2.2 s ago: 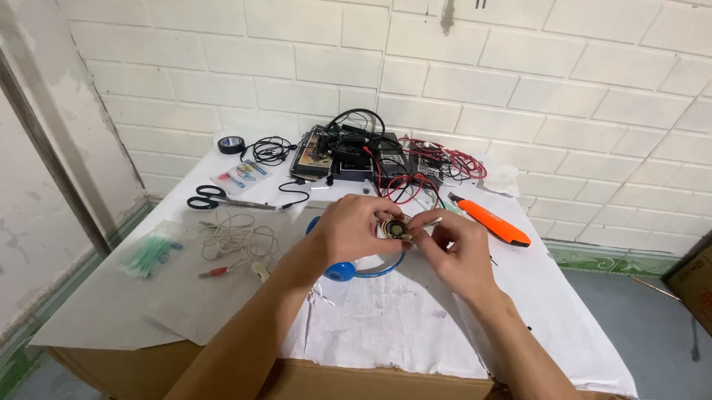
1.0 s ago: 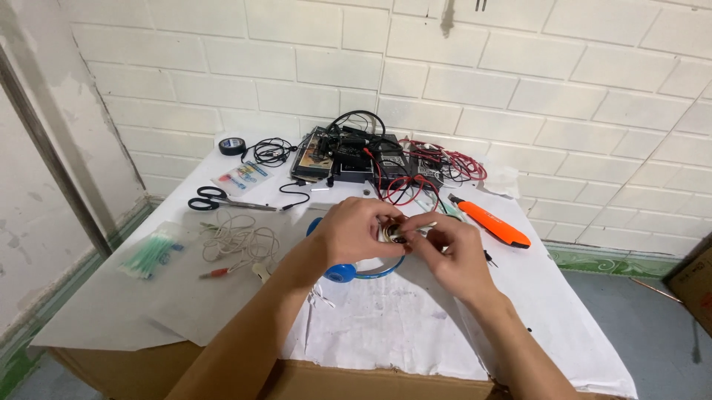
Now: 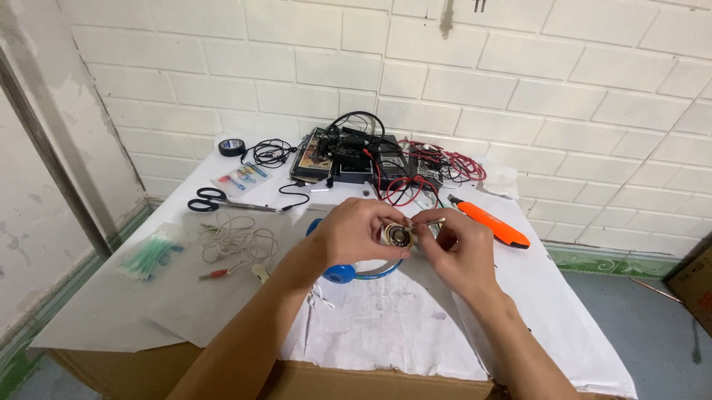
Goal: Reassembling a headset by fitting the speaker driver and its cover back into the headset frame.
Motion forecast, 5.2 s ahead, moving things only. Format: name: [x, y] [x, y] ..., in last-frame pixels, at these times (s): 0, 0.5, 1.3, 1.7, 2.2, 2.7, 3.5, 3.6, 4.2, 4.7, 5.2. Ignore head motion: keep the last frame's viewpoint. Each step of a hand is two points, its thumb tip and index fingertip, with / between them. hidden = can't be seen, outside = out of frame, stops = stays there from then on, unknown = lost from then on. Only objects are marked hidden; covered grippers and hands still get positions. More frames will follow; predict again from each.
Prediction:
right hand: [421, 228]/[415, 222] [408, 235]/[400, 225] [416, 232]/[406, 221] [414, 234]/[404, 225] [418, 231]/[410, 223] [411, 237]/[402, 226] [410, 231]/[398, 222] [410, 235]/[399, 225] [416, 224]/[406, 215] [426, 222]/[416, 213] [412, 232]/[403, 222]

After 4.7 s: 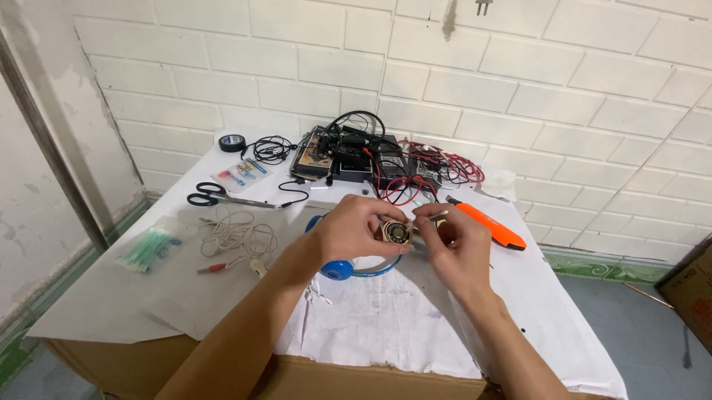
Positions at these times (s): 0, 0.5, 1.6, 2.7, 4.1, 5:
cotton swab: [434, 218] [425, 226] [420, 230] [438, 209] [421, 221] [418, 219]
left hand: [397, 253]/[400, 221] [393, 248]/[397, 215] [397, 251]/[400, 216] [393, 239]/[405, 205] [392, 229]/[401, 206] [389, 228]/[397, 203]
right hand: [425, 221]/[416, 212] [412, 231]/[403, 221] [405, 234]/[393, 209] [437, 212]/[479, 171] [413, 223]/[409, 212] [410, 223]/[406, 212]

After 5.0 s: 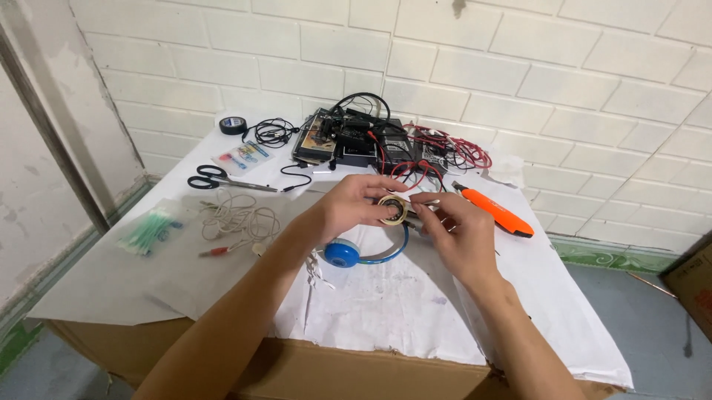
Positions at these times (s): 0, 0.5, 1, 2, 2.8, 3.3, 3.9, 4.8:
round cream speaker driver: [392, 210] [394, 211] [394, 210] [394, 216] [396, 221] [396, 219] [395, 206] [393, 227]
left hand: [395, 214]/[404, 188] [397, 218]/[404, 195] [399, 216]/[402, 195] [403, 220]/[405, 201] [403, 222]/[411, 206] [401, 219]/[407, 203] [395, 202]/[406, 189] [394, 222]/[409, 195]

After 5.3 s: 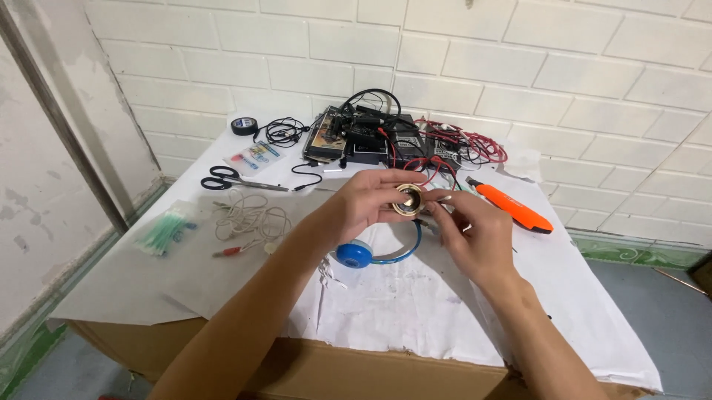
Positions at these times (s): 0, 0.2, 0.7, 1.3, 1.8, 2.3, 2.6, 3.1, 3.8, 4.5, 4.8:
cotton swab: [439, 200] [449, 201] [442, 199] [451, 201] [446, 204] [438, 202] [429, 213] [442, 204] [447, 201] [442, 202] [428, 213]
left hand: [406, 196]/[424, 175] [412, 201]/[429, 185] [403, 193]/[418, 166] [407, 200]/[423, 174] [402, 191]/[416, 163] [418, 209]/[428, 188] [412, 193]/[421, 177] [407, 180]/[421, 172] [406, 187]/[418, 179] stops
right hand: [430, 204]/[425, 193] [439, 198]/[433, 189] [432, 202]/[427, 193] [438, 199]/[434, 190] [437, 205]/[427, 195] [436, 205]/[424, 194] [430, 214]/[416, 203] [435, 207]/[426, 193] [433, 203]/[427, 192] [433, 205]/[426, 192] [421, 213]/[412, 201]

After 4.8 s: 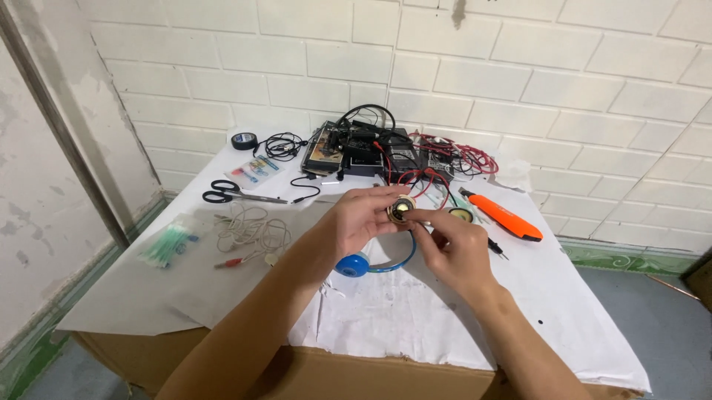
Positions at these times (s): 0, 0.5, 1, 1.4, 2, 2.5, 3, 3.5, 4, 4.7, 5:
round cream speaker driver: [400, 210] [403, 212] [407, 231] [403, 237] [400, 217] [411, 228] [412, 228] [402, 234] [357, 197] [381, 245] [381, 245]
cotton swab: [422, 223] [441, 210] [424, 224] [417, 232] [419, 233] [442, 212] [434, 216] [415, 233] [461, 188] [446, 205] [444, 208]
left hand: [395, 197]/[406, 189] [397, 199]/[410, 193] [395, 181]/[420, 209] [408, 206]/[422, 214] [396, 202]/[406, 195] [407, 211]/[417, 200] [403, 213]/[415, 202] [406, 201]/[415, 204] [360, 188]/[360, 169] [394, 216]/[399, 202] [368, 210]/[375, 199]
right hand: [415, 223]/[406, 212] [435, 211]/[426, 202] [415, 223]/[407, 213] [408, 231]/[398, 222] [411, 231]/[403, 229] [435, 214]/[427, 204] [426, 220]/[419, 207] [408, 232]/[396, 224] [455, 197]/[458, 177] [433, 214]/[444, 191] [439, 212]/[441, 209]

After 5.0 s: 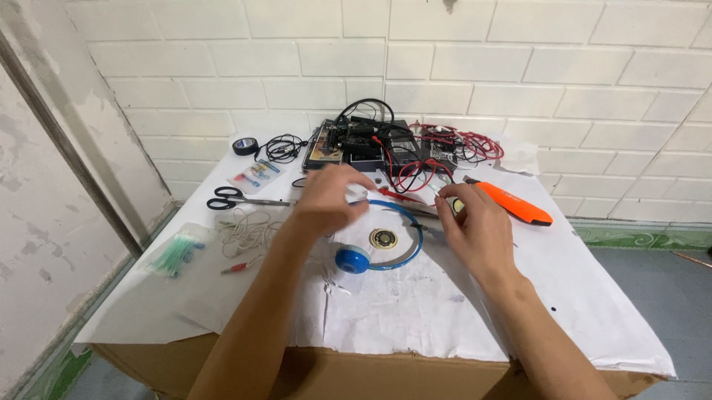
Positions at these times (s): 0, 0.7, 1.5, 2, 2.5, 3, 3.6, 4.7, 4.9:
round cream speaker driver: [384, 239] [382, 234] [407, 196] [372, 173] [312, 146] [352, 168] [384, 185] [399, 194] [398, 193]
cotton swab: [445, 197] [455, 192] [470, 185] [471, 188] [461, 180] [444, 186] [441, 190] [459, 190] [458, 187]
left hand: [369, 204]/[375, 193] [387, 252]/[388, 226] [398, 199]/[421, 180] [369, 195]/[383, 151] [293, 151]/[316, 125] [346, 183]/[360, 146] [390, 207]/[397, 169] [391, 213]/[410, 177] [389, 210]/[408, 176]
right hand: [440, 201]/[442, 198] [427, 211]/[426, 203] [450, 189]/[458, 181] [449, 192]/[455, 180] [455, 184]/[454, 171] [445, 192]/[441, 181] [437, 199]/[434, 189] [448, 194]/[442, 180] [449, 191]/[440, 180]

